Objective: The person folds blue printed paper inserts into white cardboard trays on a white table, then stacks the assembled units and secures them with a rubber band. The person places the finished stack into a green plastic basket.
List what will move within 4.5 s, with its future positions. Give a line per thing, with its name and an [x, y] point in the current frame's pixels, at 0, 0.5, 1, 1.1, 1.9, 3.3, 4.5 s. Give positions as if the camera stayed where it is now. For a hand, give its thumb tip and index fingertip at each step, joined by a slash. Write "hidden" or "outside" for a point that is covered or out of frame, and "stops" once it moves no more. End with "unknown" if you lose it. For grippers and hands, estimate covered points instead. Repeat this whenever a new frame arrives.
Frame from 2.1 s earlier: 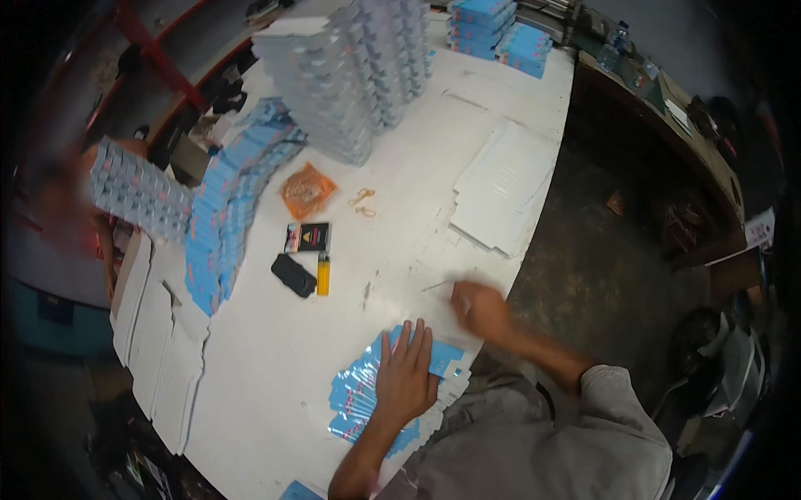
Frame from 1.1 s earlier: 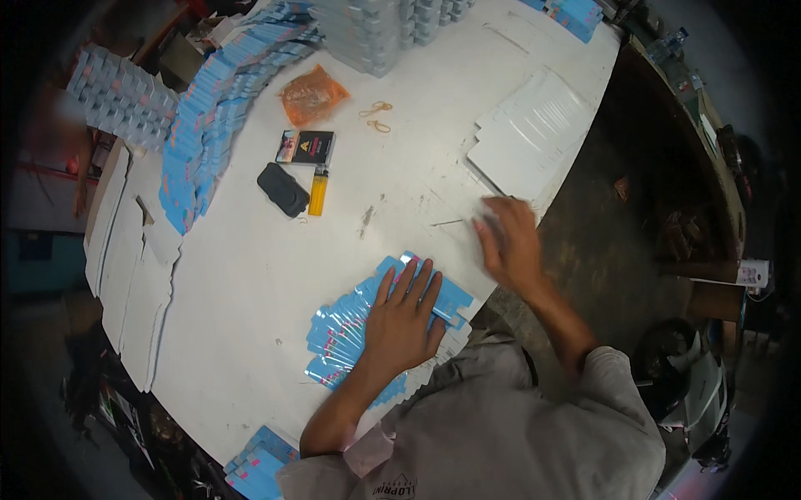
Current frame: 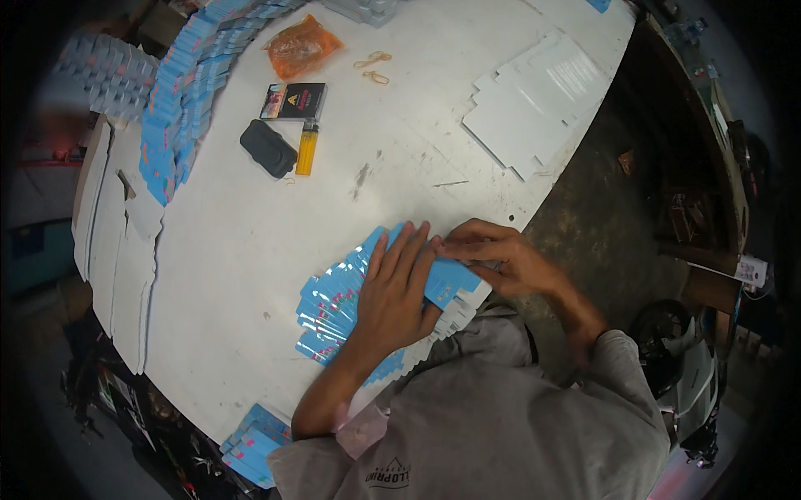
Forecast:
blue and white carton blank: [448, 275] [479, 200] [446, 220] [446, 219] [445, 220] [452, 216] [478, 234]
left hand: [427, 294]/[431, 233] [444, 286]/[442, 232] [445, 286]/[446, 239] unknown
right hand: [476, 263]/[440, 246] [485, 191]/[476, 185] [466, 226]/[463, 202] [464, 215]/[456, 189] [458, 229]/[444, 210] [463, 245]/[465, 204] [506, 245]/[492, 218]

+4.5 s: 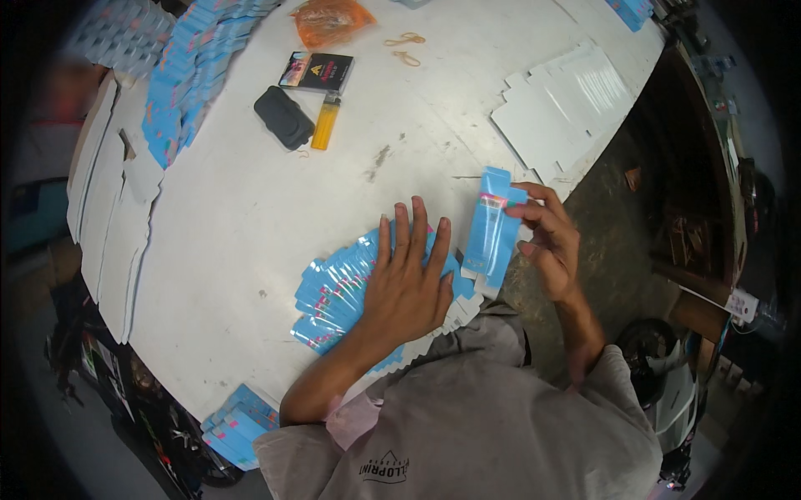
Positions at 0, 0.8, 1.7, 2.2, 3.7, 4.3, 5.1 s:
blue and white carton blank: [493, 231] [451, 276] [448, 271] hidden hidden hidden hidden
blue and white carton blank: hidden [539, 136] [530, 132] [438, 253] hidden hidden hidden
blue and white carton blank: hidden hidden hidden hidden [461, 210] [453, 269] hidden
blue and white carton blank: hidden hidden hidden hidden [510, 152] [494, 175] [431, 254]
left hand: [448, 275]/[442, 218] [459, 299]/[449, 234] [457, 290]/[453, 239] [451, 288]/[456, 236] [457, 277]/[457, 245] [444, 293]/[454, 235] [471, 291]/[459, 237]
right hand: [520, 246]/[510, 217] [482, 246]/[478, 230] [531, 165]/[535, 138] [477, 241]/[477, 223] [466, 219]/[467, 192] [486, 207]/[483, 179] [476, 281]/[471, 264]

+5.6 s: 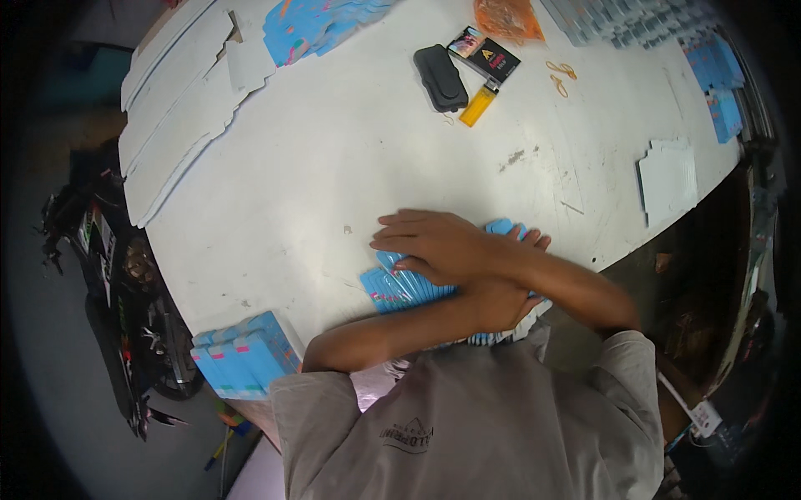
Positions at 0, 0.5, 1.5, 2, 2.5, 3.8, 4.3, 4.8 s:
stack of flat white carton blanks: [667, 180] [667, 180] [667, 180] [667, 180] [654, 178] [644, 193] stops
blue and white carton blank: hidden hidden [653, 189] [517, 257] [516, 258] hidden hidden hidden
blue and white carton blank: hidden hidden hidden hidden hidden [525, 257] [528, 265] [508, 280]
left hand: [540, 301]/[551, 253] [530, 306]/[537, 261] [521, 297]/[542, 257] [503, 280]/[535, 249] [510, 291]/[534, 250] [501, 278]/[537, 243] [508, 282]/[542, 252] [488, 280]/[517, 250]
right hand: [399, 263]/[375, 242] [509, 221]/[501, 188] [643, 204]/[659, 191] [532, 267]/[535, 248] [657, 176]/[689, 161] [541, 273]/[543, 254] [550, 275]/[545, 267] [529, 259]/[550, 238]

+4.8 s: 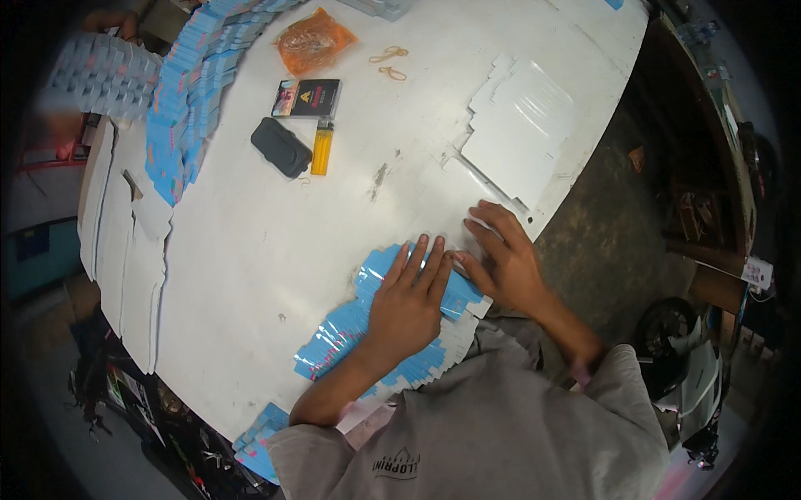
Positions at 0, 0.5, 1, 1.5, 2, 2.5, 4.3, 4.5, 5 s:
blue and white carton blank: [473, 206] [460, 227] [459, 224] [444, 274] hidden hidden hidden hidden hidden
blue and white carton blank: hidden hidden hidden [486, 202] [450, 265] [455, 269] hidden hidden hidden
blue and white carton blank: hidden hidden hidden hidden [483, 178] [472, 221] [455, 252] [455, 246] [456, 246]
left hand: [432, 298]/[444, 255] [450, 294]/[436, 245] [441, 290]/[428, 239] [450, 297]/[445, 246] [453, 297]/[448, 246] [455, 290]/[463, 251] [459, 304]/[453, 263] [458, 297]/[453, 257] [453, 289]/[450, 244]
right hand: [460, 258]/[470, 226] [457, 267]/[476, 215] [466, 242]/[466, 209] [495, 202]/[491, 169] [474, 247]/[471, 219] [483, 236]/[469, 209] [474, 278]/[476, 255] [477, 269]/[478, 245] [464, 285]/[467, 253]

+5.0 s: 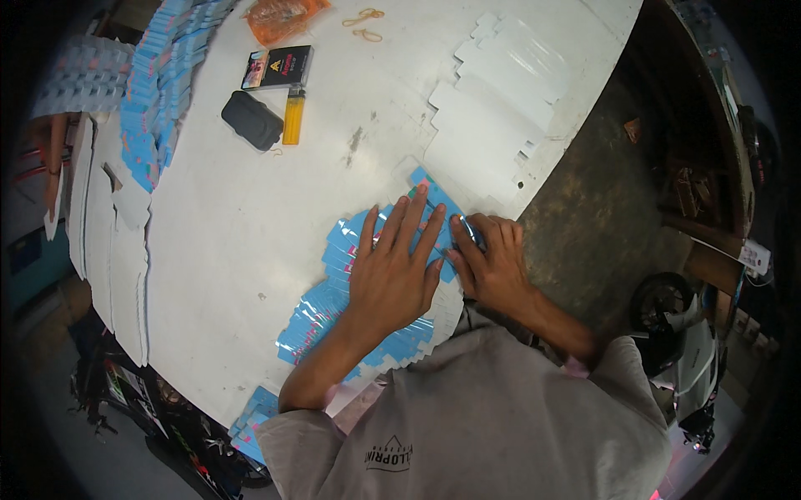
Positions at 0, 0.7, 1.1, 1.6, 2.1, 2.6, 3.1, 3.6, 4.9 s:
blue and white carton blank: [441, 212] [443, 231] [441, 240] hidden hidden hidden hidden hidden hidden
blue and white carton blank: [476, 140] [476, 140] [477, 143] [447, 199] [441, 250] hidden hidden hidden hidden
blue and white carton blank: hidden hidden hidden [497, 106] [497, 104] [468, 188] [427, 244] [427, 253] hidden
left hand: [439, 259]/[435, 210] [431, 265]/[438, 212] [426, 272]/[452, 225] [440, 270]/[442, 231] [424, 275]/[440, 217] [441, 266]/[436, 227] [430, 263]/[436, 214] [446, 270]/[426, 218] [431, 262]/[439, 209]
right hand: [452, 254]/[453, 220] [458, 261]/[456, 232] [467, 186]/[472, 151] [464, 215]/[464, 182] [490, 143]/[495, 112] [478, 180]/[471, 151] [453, 242]/[449, 227] [450, 234]/[474, 185] [460, 222]/[456, 202]

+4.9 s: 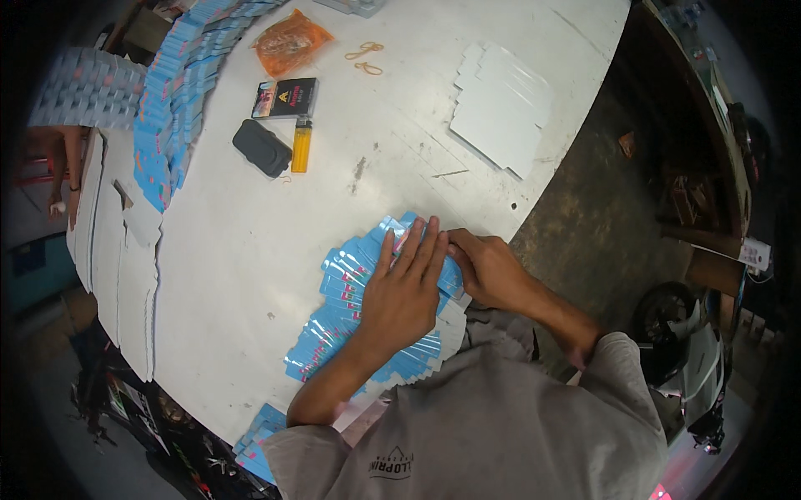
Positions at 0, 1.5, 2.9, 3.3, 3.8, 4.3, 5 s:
stack of flat white carton blanks: [501, 110] [501, 110] [488, 108] [476, 123] [467, 152] [468, 162] [468, 162]
blue and white carton blank: hidden hidden [479, 157] [433, 266] [440, 274] hidden hidden
blue and white carton blank: hidden hidden hidden [476, 136] [451, 189] [441, 252] [442, 268]
left hand: [432, 283]/[438, 234] [441, 287]/[432, 237] [441, 290]/[436, 242] [436, 285]/[438, 233] [445, 280]/[437, 235] [437, 281]/[441, 227] [453, 288]/[439, 242]
right hand: [458, 245]/[454, 226] [469, 217]/[467, 208] [491, 175]/[487, 146] [454, 263]/[448, 249] [462, 205]/[458, 177] [457, 248]/[454, 232] [492, 198]/[489, 175]

